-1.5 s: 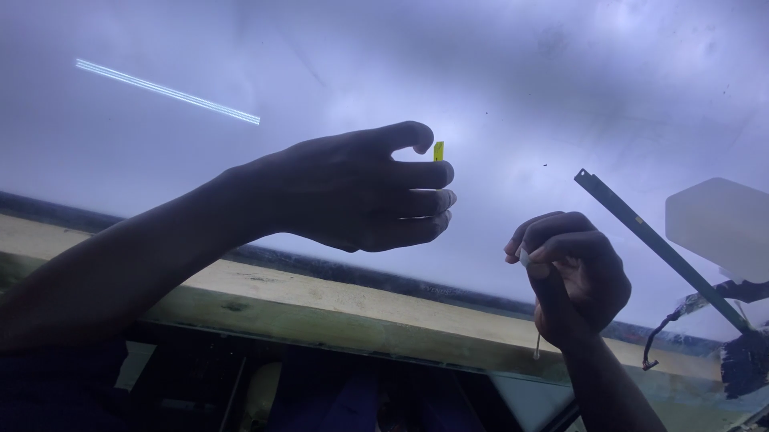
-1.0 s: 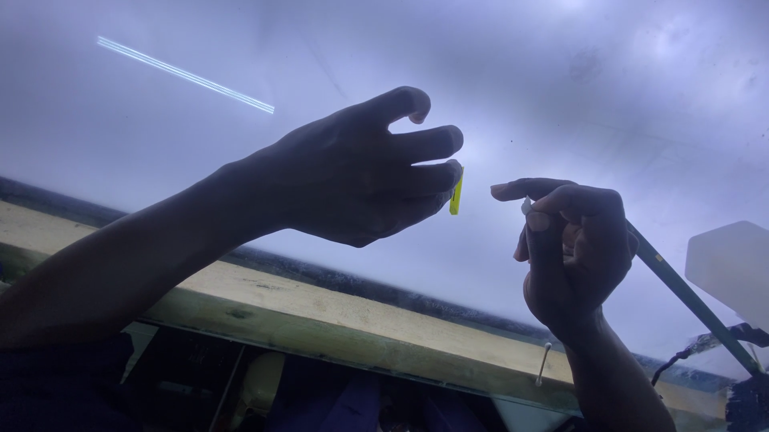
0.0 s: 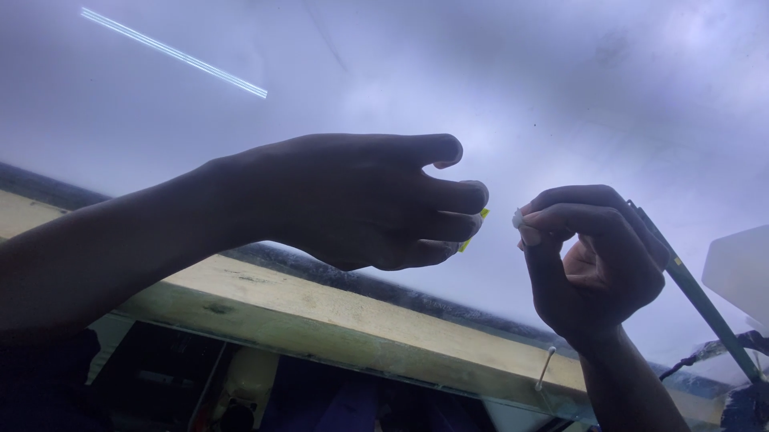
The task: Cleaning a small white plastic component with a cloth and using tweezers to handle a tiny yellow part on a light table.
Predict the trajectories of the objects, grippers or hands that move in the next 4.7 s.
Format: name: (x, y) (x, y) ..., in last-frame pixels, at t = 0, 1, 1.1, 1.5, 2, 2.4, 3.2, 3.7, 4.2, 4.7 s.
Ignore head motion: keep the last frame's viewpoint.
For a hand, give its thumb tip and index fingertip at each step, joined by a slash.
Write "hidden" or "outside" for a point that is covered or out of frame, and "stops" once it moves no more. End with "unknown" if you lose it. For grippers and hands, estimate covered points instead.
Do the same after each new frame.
left hand: (430, 231)/(438, 225) (431, 232)/(396, 219) (434, 238)/(381, 223) (432, 232)/(383, 227) (435, 233)/(403, 224) (435, 235)/(398, 230) (427, 233)/(402, 226) (419, 229)/(408, 218) (426, 230)/(419, 215) (434, 235)/(420, 214)
right hand: (528, 209)/(532, 227) (484, 252)/(468, 258) (483, 250)/(465, 255) (481, 248)/(468, 253) (477, 249)/(468, 252) (481, 247)/(478, 251) (491, 243)/(489, 253) (477, 242)/(475, 246) (482, 242)/(477, 248) (480, 248)/(468, 251)

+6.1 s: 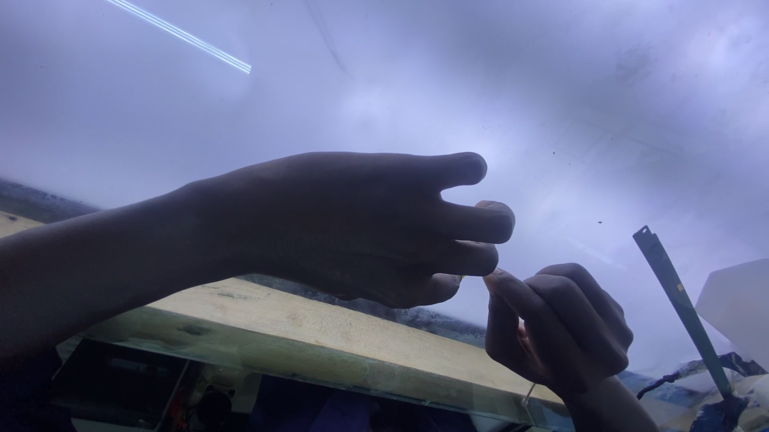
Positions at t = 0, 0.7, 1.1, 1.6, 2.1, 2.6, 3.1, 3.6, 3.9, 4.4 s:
small white plastic piece: hidden (510, 258) (502, 258) (509, 258) (516, 258) (523, 259) (499, 251) (504, 270) (507, 280) (495, 278)
left hand: (415, 264)/(449, 255) (415, 236)/(413, 232) (438, 243)/(401, 239) (452, 242)/(400, 252) (455, 241)/(399, 252) (436, 259)/(372, 248) (444, 243)/(382, 255) (446, 242)/(392, 249) (419, 239)/(460, 255) (441, 249)/(395, 254)
right hand: (502, 270)/(491, 281) (523, 257)/(520, 272) (509, 258)/(510, 272) (508, 249)/(501, 262) (512, 245)/(503, 259) (538, 256)/(537, 266) (504, 251)/(494, 268) (500, 284)/(492, 303) (520, 273)/(522, 291) (505, 271)/(503, 285)

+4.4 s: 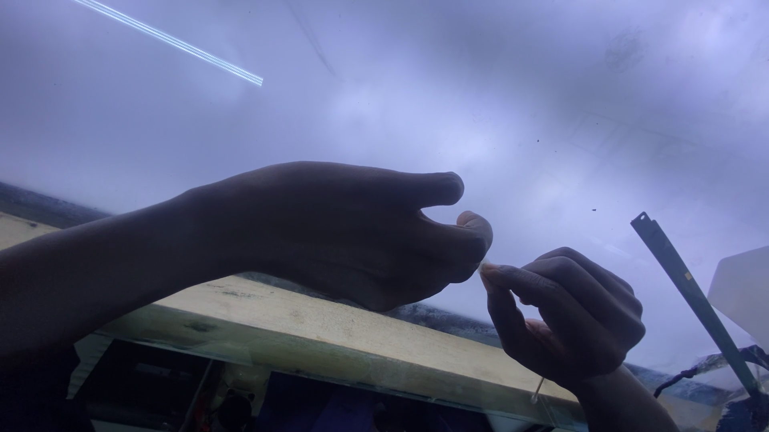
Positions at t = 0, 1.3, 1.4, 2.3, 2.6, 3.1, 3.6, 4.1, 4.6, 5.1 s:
small yellow strip: hidden (455, 278) (453, 278) hidden hidden hidden hidden hidden hidden (460, 260)
small white plastic piece: (484, 268) (496, 254) (496, 253) (472, 274) (477, 276) hidden hidden hidden (488, 270) (519, 261)
left hand: (425, 240)/(379, 246) (430, 234)/(380, 249) (430, 235)/(378, 250) (432, 237)/(369, 258) (417, 249)/(384, 253) (429, 273)/(387, 252) (435, 272)/(403, 251) (430, 255)/(397, 252) (437, 259)/(396, 254) (452, 275)/(467, 216)
right hand: (494, 260)/(492, 275) (505, 254)/(510, 266) (505, 245)/(501, 261) (499, 270)/(475, 278) (491, 271)/(474, 280) (476, 279)/(463, 289) (475, 286)/(462, 290) (477, 288)/(462, 288) (505, 263)/(503, 279) (530, 252)/(537, 271)

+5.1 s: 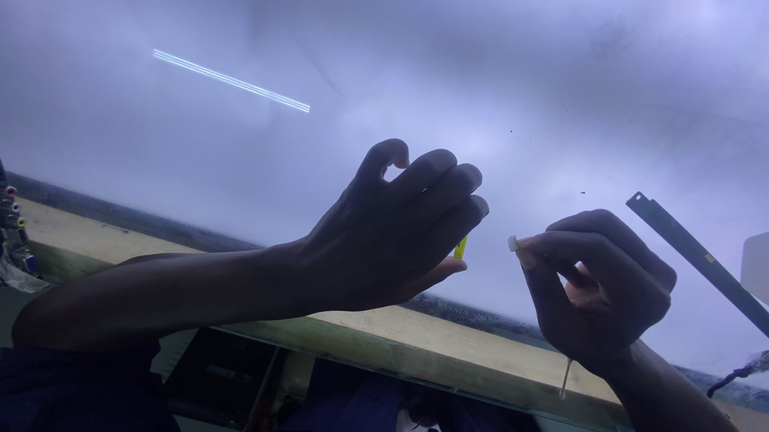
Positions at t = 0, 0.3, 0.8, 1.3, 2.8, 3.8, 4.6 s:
small yellow strip: (461, 246) (461, 246) (460, 248) (489, 234) (484, 215) stops
small white plastic piece: (513, 244) (511, 244) (511, 244) (514, 245) hidden (488, 233) (500, 224)
left hand: (459, 263)/(459, 205) (459, 262)/(461, 209) (459, 260)/(458, 219) (453, 214)/(453, 248) (437, 225)/(405, 232) (435, 235)/(408, 233) (441, 236)/(413, 235)
right hand: (523, 235)/(530, 252) (521, 233)/(529, 250) (521, 234)/(529, 252) (523, 236)/(533, 250) (493, 247)/(475, 252) (505, 229)/(491, 244) (511, 217)/(513, 237)

